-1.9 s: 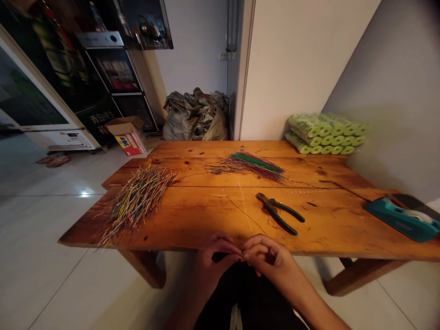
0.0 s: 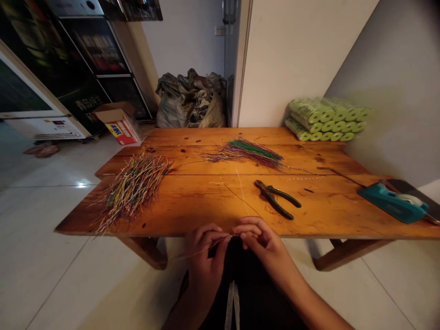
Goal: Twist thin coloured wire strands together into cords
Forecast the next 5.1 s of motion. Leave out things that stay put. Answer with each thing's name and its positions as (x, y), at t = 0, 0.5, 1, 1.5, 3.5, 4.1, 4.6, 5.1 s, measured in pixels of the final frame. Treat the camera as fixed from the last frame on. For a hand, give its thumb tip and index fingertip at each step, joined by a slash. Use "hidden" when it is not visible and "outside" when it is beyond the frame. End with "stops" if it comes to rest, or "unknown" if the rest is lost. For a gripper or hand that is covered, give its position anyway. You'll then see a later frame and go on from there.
thin twisted wire cord: (227, 237) (230, 237) (230, 238) (224, 254) (121, 166) hidden hidden hidden
small bunch of reddish wire strands: hidden hidden hidden hidden hidden hidden (265, 160) (278, 169)
left hand: (224, 237)/(227, 237) (227, 235)/(229, 237) (228, 236)/(230, 239) (230, 243)/(234, 244) (127, 164)/(117, 178) (228, 207)/(229, 217) stops
right hand: (241, 233)/(239, 224) (239, 230)/(238, 243) (238, 240)/(238, 236) (241, 240)/(241, 230) (273, 209)/(266, 212) (255, 164)/(259, 162) (265, 163)/(268, 160) (286, 163)/(288, 170)

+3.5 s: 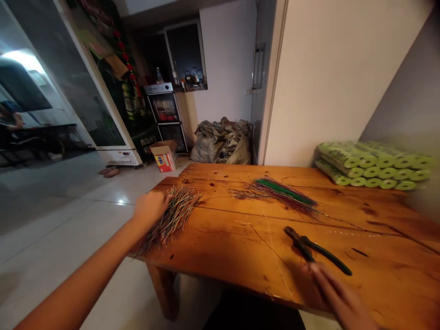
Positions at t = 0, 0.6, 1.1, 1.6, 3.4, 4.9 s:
small bunch of reddish wire strands: hidden hidden (294, 204) (311, 217) (263, 252) (258, 251)
left hand: (172, 197)/(162, 208) (254, 255)/(255, 267) (252, 254)/(255, 264) (253, 254)/(255, 265) (260, 250)/(267, 249) (249, 236)/(248, 235)
right hand: (309, 269)/(300, 271) (283, 206)/(288, 205) (295, 208)/(297, 204) (321, 211)/(323, 219) (272, 269)/(265, 275) unknown

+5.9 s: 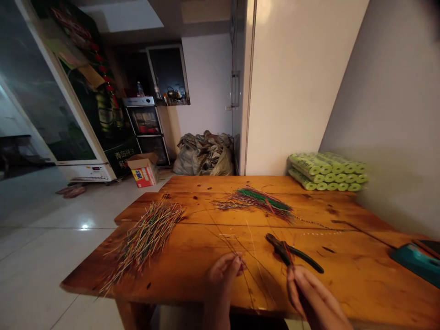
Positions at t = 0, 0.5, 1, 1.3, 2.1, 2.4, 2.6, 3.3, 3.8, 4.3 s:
small bunch of reddish wire strands: (253, 266) (255, 264) (255, 270) (249, 260) (250, 270) (251, 271) (250, 269) (264, 277) (261, 279) (264, 281)
left hand: (241, 257)/(242, 257) (258, 270)/(264, 279) (243, 258)/(242, 259) (235, 250)/(235, 249) (242, 257)/(243, 257) (242, 257)/(242, 260) (228, 251)/(228, 251) (257, 271)/(260, 275) (254, 268)/(255, 272) (257, 269)/(258, 273)
right hand: (295, 277)/(287, 281) (257, 249)/(252, 261) (270, 256)/(267, 266) (272, 279)/(267, 298) (265, 283)/(262, 300) (268, 285)/(262, 302) (275, 293)/(271, 311) (281, 295)/(272, 290) (276, 296)/(267, 293) (279, 299)/(269, 292)

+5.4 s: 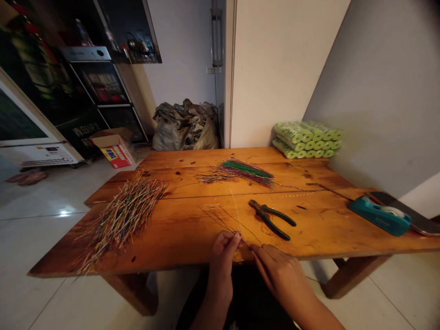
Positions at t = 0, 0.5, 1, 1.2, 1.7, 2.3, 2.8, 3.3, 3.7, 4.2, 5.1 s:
small bunch of reddish wire strands: (246, 243) (246, 245) (246, 245) (246, 243) (242, 244) (238, 233) (238, 235) (231, 237) (230, 239) (233, 228) (234, 231)
left hand: (240, 234)/(237, 241) (241, 235)/(236, 238) (240, 233)/(239, 232) (237, 231)/(236, 230) (212, 224)/(209, 220) (235, 230)/(236, 230) (233, 229)/(234, 228) (228, 228)/(228, 227) (228, 228)/(227, 226) (234, 231)/(237, 230) (234, 230)/(238, 233)
right hand: (259, 254)/(251, 255) (256, 255)/(248, 259) (255, 249)/(254, 265) (257, 250)/(256, 266) (276, 258)/(275, 271) (243, 225)/(239, 222) (243, 225)/(243, 227) (247, 225)/(245, 236) (247, 203)/(244, 194) (232, 225)/(232, 226) (235, 223)/(234, 228)

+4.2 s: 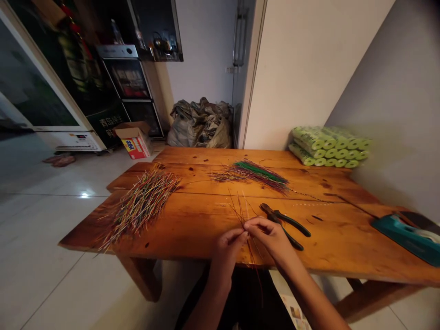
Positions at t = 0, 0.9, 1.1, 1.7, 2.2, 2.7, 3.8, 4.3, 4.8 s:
small bunch of reddish wire strands: (246, 231) (247, 234) (248, 235) (248, 235) (249, 237) (251, 241) (224, 258) (200, 252) (206, 247)
left hand: (247, 234)/(250, 234) (247, 233)/(251, 237) (249, 235)/(251, 236) (251, 236)/(253, 238) (249, 236)/(252, 237) (253, 244)/(258, 249) (223, 254)/(224, 258) (198, 244)/(199, 246) (204, 241)/(204, 242)
right hand: (246, 227)/(245, 229) (249, 226)/(248, 231) (248, 228)/(247, 232) (249, 229)/(248, 232) (248, 231)/(249, 237) (253, 240)/(252, 240) (233, 260)/(225, 263) (221, 214)/(220, 208) (231, 266)/(223, 249)

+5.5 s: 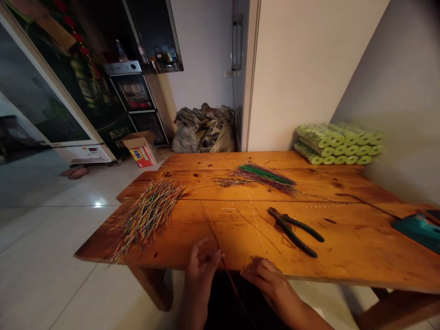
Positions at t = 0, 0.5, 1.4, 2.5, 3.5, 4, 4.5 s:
small bunch of reddish wire strands: (223, 256) (248, 267) (254, 275) (251, 293) hidden hidden (257, 266)
left hand: (220, 248)/(210, 240) (243, 264)/(227, 265) (258, 282)/(234, 273) (256, 307)/(251, 297) unknown
right hand: (251, 285)/(236, 271) (248, 262)/(246, 264) (252, 270)/(251, 276) (252, 304)/(254, 312) unknown

